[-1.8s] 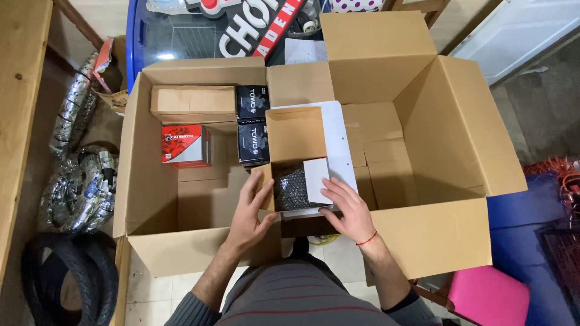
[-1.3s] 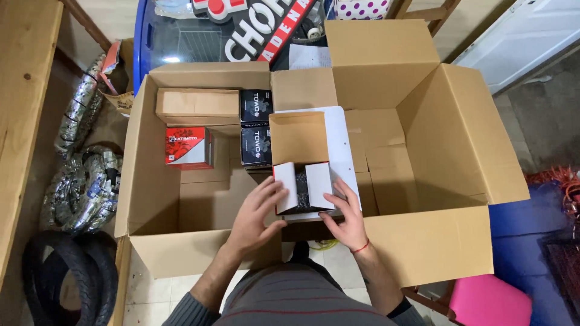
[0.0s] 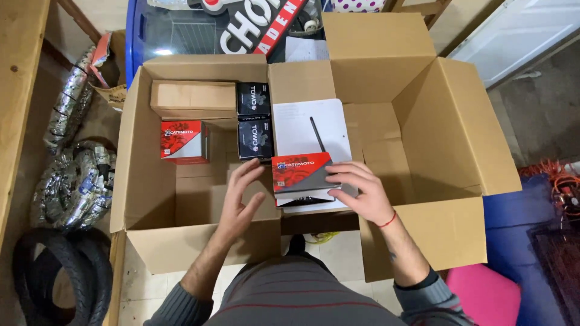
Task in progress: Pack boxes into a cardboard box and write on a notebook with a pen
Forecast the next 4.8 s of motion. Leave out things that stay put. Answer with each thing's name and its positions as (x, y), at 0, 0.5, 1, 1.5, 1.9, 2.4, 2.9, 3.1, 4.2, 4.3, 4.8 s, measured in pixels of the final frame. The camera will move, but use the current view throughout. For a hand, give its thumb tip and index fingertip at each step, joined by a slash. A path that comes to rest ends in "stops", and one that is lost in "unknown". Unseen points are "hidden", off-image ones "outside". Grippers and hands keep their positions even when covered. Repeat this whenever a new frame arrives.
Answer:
left hand: (264, 193)/(263, 167) (285, 206)/(289, 198) (286, 206)/(290, 196) (285, 209)/(289, 199) (289, 210)/(274, 171) (271, 201)/(260, 170) (253, 177)/(261, 163) (260, 172)/(266, 160) (282, 190)/(277, 165) (281, 192)/(277, 166) (279, 196)/(277, 172)
right hand: (327, 192)/(325, 180) (326, 201)/(327, 197) (327, 198)/(328, 195) (326, 204)/(325, 198) (329, 205)/(337, 175) (317, 220)/(324, 181) (318, 202)/(338, 154) (315, 210)/(333, 154) (300, 204)/(335, 158) (300, 204)/(335, 158) (300, 208)/(333, 162)

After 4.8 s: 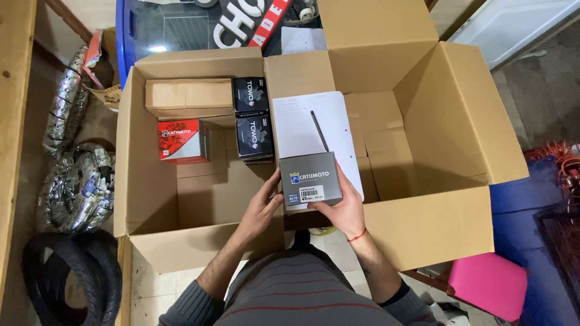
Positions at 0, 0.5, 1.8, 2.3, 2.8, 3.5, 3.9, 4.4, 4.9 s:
black pen: (319, 130) (319, 130) (319, 130) (319, 130) (319, 130) (319, 128) (329, 113) (301, 101) (298, 99)
left hand: (282, 195)/(278, 171) (281, 193)/(277, 169) (299, 217)/(282, 161) (286, 210)/(278, 159) (257, 158)/(273, 151) (283, 156)/(287, 138) (287, 156)/(287, 136) stops
right hand: (304, 207)/(335, 159) (309, 204)/(335, 161) (321, 203)/(334, 177) (367, 187)/(346, 167) (335, 149)/(330, 137) (325, 145)/(321, 133) (319, 123)/(322, 117) (291, 111)/(286, 109) (287, 114)/(286, 111)

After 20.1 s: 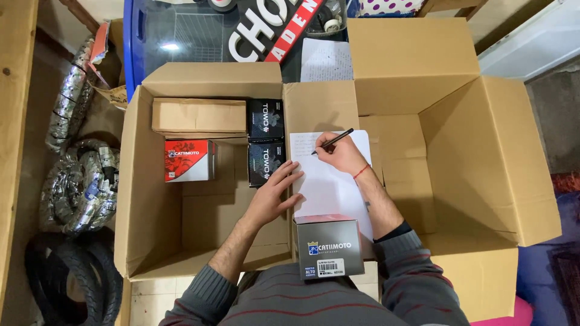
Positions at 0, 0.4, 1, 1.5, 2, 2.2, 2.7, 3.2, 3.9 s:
black pen: (333, 141) (332, 141) (333, 140) (336, 137) (337, 140) (337, 140) (343, 135) (340, 141) (342, 156)
right hand: (317, 150)/(316, 146) (318, 151)/(317, 147) (319, 150)/(318, 147) (321, 145)/(319, 141) (323, 150)/(321, 146) (322, 149)/(320, 146) (326, 143)/(325, 140) (325, 149)/(323, 144) (345, 170)/(347, 157)

